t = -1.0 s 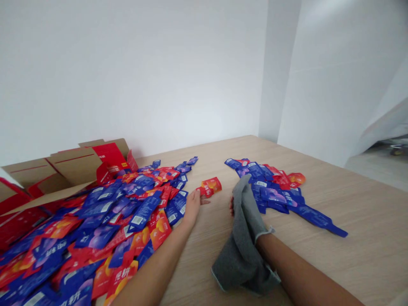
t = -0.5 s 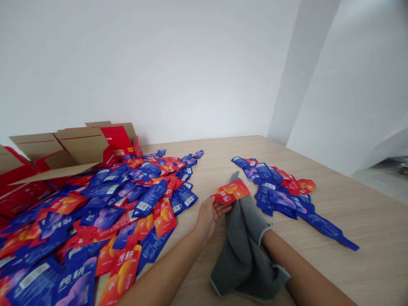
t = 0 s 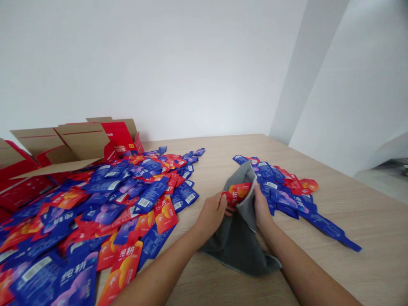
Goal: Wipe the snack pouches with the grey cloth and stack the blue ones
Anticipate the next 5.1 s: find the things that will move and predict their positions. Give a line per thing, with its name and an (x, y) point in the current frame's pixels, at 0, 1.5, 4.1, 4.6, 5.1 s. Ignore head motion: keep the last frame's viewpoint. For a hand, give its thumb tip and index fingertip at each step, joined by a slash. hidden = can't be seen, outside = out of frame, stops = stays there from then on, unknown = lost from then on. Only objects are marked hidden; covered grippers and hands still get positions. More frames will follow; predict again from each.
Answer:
grey cloth: hidden (219, 239) hidden hidden (218, 253)
red snack pouch: (238, 193) (232, 225) hidden hidden hidden
blue snack pouch: (266, 196) (266, 196) (266, 196) (266, 194) (243, 174)
left hand: (229, 194)/(233, 200) (229, 206)/(231, 203) (256, 185)/(252, 184) (269, 210)/(261, 194) (237, 172)/(237, 175)

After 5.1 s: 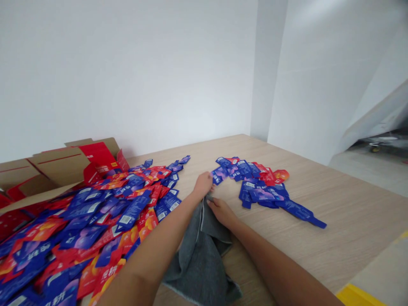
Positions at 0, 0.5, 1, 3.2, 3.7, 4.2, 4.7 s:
grey cloth: (201, 255) (207, 210) (193, 211) (200, 255) (201, 254) (201, 254) (198, 243)
blue snack pouch: (219, 175) (189, 190) hidden hidden hidden hidden hidden
blue snack pouch: (264, 195) (264, 195) (264, 195) (264, 195) (264, 196) (203, 165) (208, 185)
left hand: (215, 174)/(216, 177) (187, 186)/(187, 192) (199, 203)/(198, 200) (211, 182)/(210, 177) (277, 199)/(269, 195) (202, 173)/(205, 174) (202, 194)/(204, 192)
right hand: (206, 200)/(205, 207) (228, 180)/(215, 179) (201, 206)/(196, 193) (205, 196)/(201, 204) unknown

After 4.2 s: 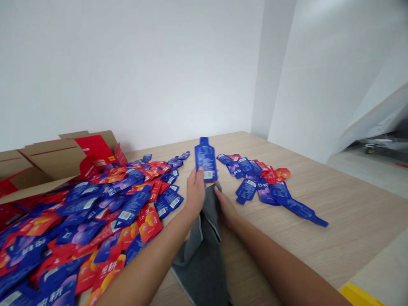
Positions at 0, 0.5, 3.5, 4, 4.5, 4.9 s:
grey cloth: (203, 251) (200, 240) hidden (196, 223) (212, 207) (210, 248)
blue snack pouch: (205, 162) (208, 182) hidden hidden hidden hidden
blue snack pouch: (246, 190) (246, 190) (245, 183) (193, 175) (200, 191) (208, 206)
left hand: (205, 170)/(208, 171) (205, 191)/(207, 189) (249, 190)/(250, 191) (192, 176)/(192, 180) (221, 210)/(225, 210) (208, 194)/(213, 201)

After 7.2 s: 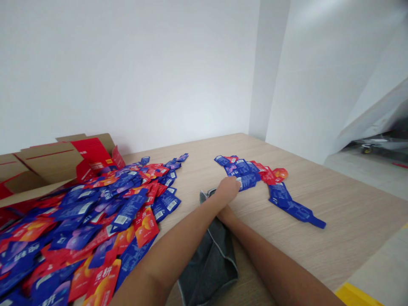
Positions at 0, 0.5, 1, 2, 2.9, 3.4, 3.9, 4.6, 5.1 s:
grey cloth: (209, 259) (201, 259) (205, 261) (202, 259) (204, 252) (205, 248) (202, 250) (198, 254) (196, 257)
blue snack pouch: (246, 181) (206, 183) (208, 203) (183, 199) hidden hidden hidden hidden hidden
blue snack pouch: (231, 169) (231, 169) (231, 169) (231, 169) (231, 168) (222, 167) (189, 187) (197, 194) (193, 194)
left hand: (237, 182)/(240, 186) (198, 192)/(201, 195) (215, 225)/(206, 234) (190, 203)/(188, 218) (242, 176)/(239, 171) (222, 167)/(223, 168) (177, 179)/(178, 184) (190, 177)/(194, 180) (184, 176)/(187, 178)
right hand: (205, 197)/(203, 195) (213, 186)/(201, 195) (211, 189)/(209, 194) (213, 188)/(212, 199) unknown

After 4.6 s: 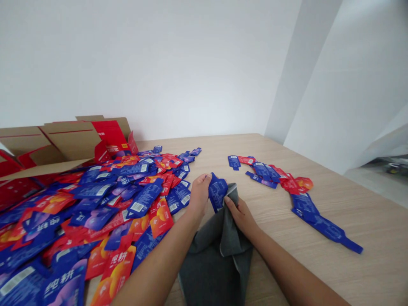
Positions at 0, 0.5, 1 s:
blue snack pouch: (217, 192) (213, 192) (209, 191)
left hand: (212, 173)/(216, 177) (206, 172)/(208, 174) (203, 182)/(203, 193)
right hand: (224, 197)/(221, 199) (220, 200)/(219, 204) (230, 190)/(232, 206)

